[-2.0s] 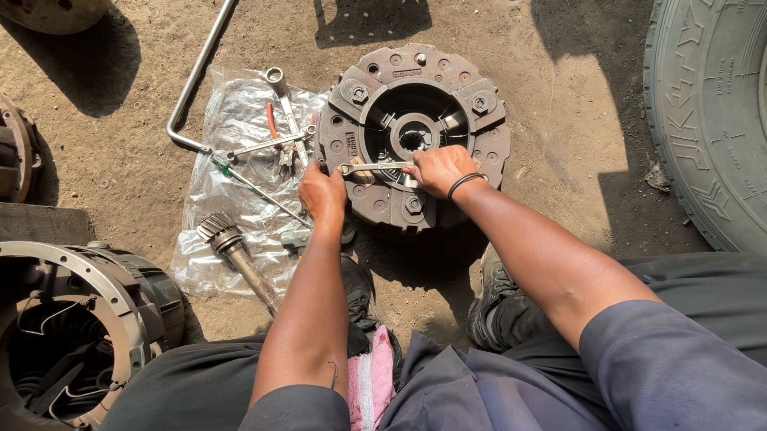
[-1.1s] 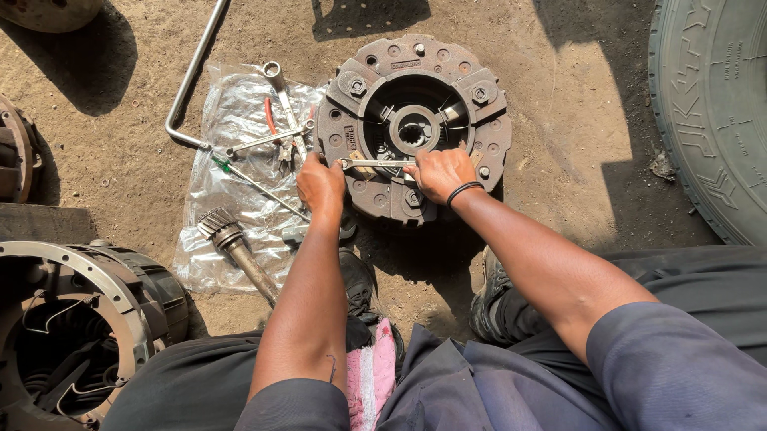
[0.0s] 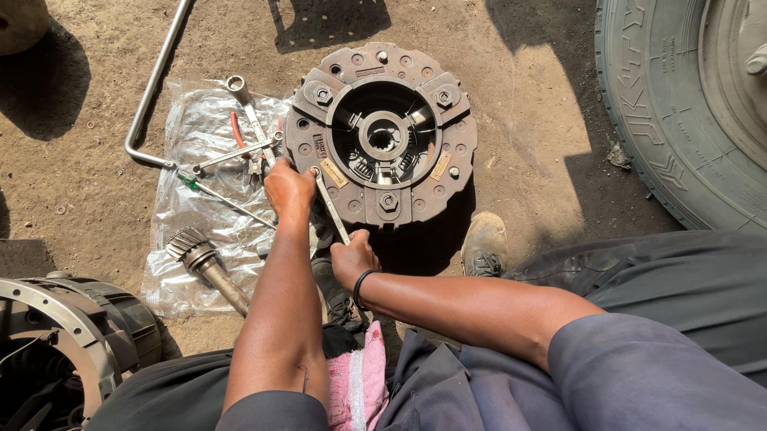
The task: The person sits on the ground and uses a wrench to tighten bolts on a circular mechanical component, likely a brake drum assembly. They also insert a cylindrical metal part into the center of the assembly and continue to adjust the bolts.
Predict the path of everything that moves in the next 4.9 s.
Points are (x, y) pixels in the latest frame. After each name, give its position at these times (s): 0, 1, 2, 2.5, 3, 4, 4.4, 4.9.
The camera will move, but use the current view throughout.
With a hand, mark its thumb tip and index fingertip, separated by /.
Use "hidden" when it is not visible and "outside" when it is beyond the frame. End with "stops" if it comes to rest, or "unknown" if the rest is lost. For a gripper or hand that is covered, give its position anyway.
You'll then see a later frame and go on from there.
double-ended ring wrench: (337, 221) (371, 192) (464, 171) (372, 178) (359, 149) (343, 223) (361, 206) (367, 149)
left hand: (313, 171)/(295, 167) (318, 173)/(293, 171) (325, 177)/(279, 165) (307, 172)/(288, 165) (315, 174)/(291, 170) stops
right hand: (340, 248)/(352, 241) (376, 194)/(394, 202) (472, 172)/(483, 193) (376, 174)/(401, 181) (357, 143)/(380, 139) (349, 246)/(358, 250) (368, 214)/(390, 226) (371, 144)/(399, 137)

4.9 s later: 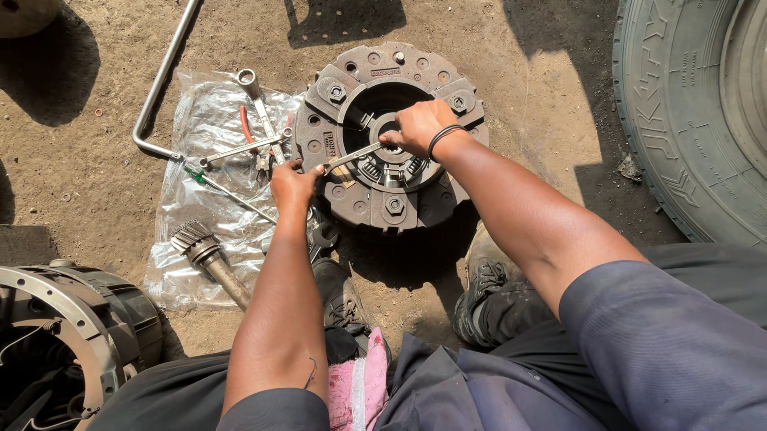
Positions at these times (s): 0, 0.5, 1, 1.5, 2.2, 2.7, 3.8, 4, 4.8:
double-ended ring wrench: (376, 146) (386, 146) (371, 209) (358, 203) (514, 186) (510, 187) (444, 227) (459, 223) (464, 67)
left hand: (322, 169)/(298, 163) (322, 169)/(297, 164) (325, 172)/(299, 170) (325, 166)/(298, 162) (448, 197)/(459, 169) (444, 196)/(456, 169) (434, 202)/(447, 174) (433, 199)/(450, 167) (393, 168)/(370, 145)
right hand: (381, 141)/(409, 135) (390, 149)/(412, 137) (390, 239)/(403, 235) (360, 206)/(371, 219) (502, 181)/(523, 195) (490, 189)/(514, 199) (443, 231)/(436, 256) (462, 221)/(459, 247) (440, 58)/(463, 75)

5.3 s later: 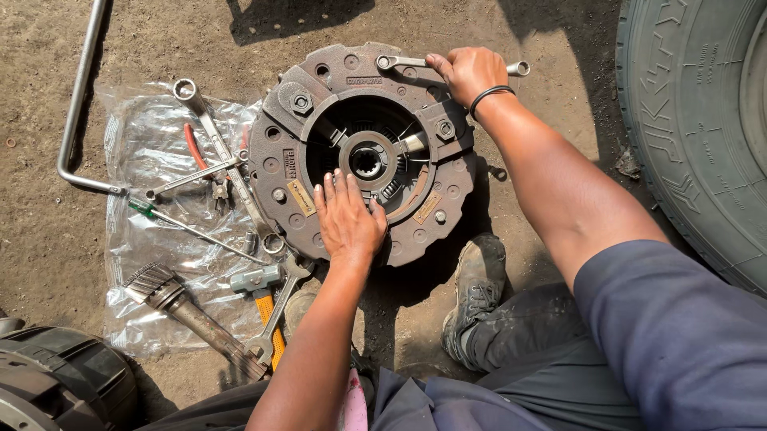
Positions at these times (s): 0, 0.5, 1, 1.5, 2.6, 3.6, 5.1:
double-ended ring wrench: (452, 66) (455, 66) (405, 118) (379, 121) (435, 95) (412, 95) (214, 252)
right hand: (427, 57)/(451, 73) (480, 65)/(501, 70) (401, 180)/(432, 176) (370, 152)/(364, 164) (447, 102)/(459, 120) (426, 145)/(439, 163) (381, 196)/(375, 162)

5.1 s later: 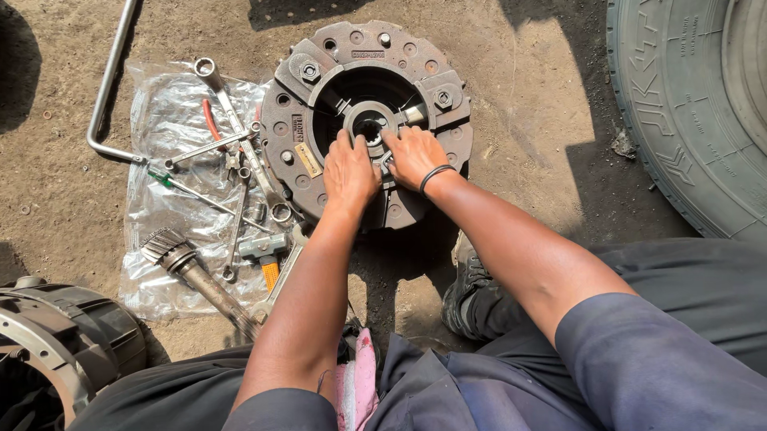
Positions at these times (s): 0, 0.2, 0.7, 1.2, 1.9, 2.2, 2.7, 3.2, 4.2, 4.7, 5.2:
right hand: (390, 163)/(385, 130) (393, 152)/(383, 113) (390, 153)/(382, 121) (395, 144)/(388, 127) (390, 148)/(393, 136) (393, 143)/(393, 139) (392, 141)/(393, 134) (391, 144)/(393, 137) stops

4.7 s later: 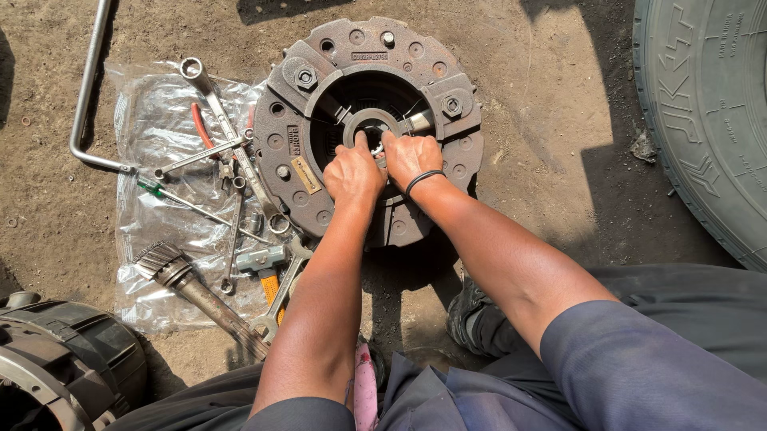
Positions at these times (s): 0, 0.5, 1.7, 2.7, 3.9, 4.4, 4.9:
metal shaft with gear end: (198, 295) (198, 295) (183, 306) (404, 97) (387, 117) (396, 166) (392, 147)
left hand: (383, 168)/(358, 139) (383, 174)/(362, 145) (219, 308)/(210, 311) (436, 126)/(425, 111) (401, 142)/(395, 115) (400, 144)/(397, 127) (402, 125)/(394, 112)
right hand: (391, 156)/(396, 149) (391, 159)/(393, 147) (416, 179)/(425, 158) (391, 146)/(392, 133) (422, 82)/(414, 73) (382, 84)/(400, 28) (335, 61)/(367, 9)

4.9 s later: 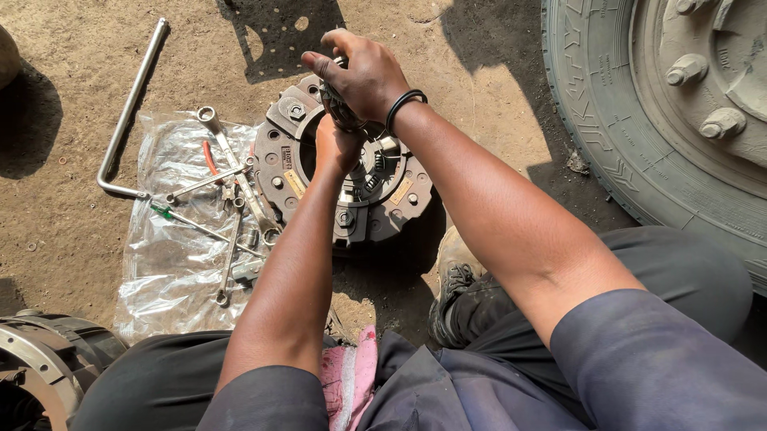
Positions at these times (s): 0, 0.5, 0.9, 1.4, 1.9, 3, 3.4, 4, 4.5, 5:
metal shaft with gear end: (348, 120) (352, 124) (347, 130) (348, 133) (349, 138) (357, 131) (357, 126) (364, 121) (359, 115) (362, 128)
left hand: (363, 129)/(357, 121) (367, 132)/(355, 122) (360, 140)/(356, 134) (357, 148)/(350, 144) (358, 149)/(348, 145) (351, 55)/(360, 72) (345, 66)/(356, 89) (346, 62)/(360, 83) (364, 45)/(365, 86) (306, 97)/(314, 106)
right hand: (306, 60)/(330, 38) (317, 74)/(330, 62) (317, 80)/(332, 75) (325, 91)/(338, 93) (325, 93)/(335, 90) (361, 61)/(367, 45) (350, 61)/(350, 89) (355, 56)/(350, 88) (369, 58)/(363, 73) (393, 14)/(379, 39)

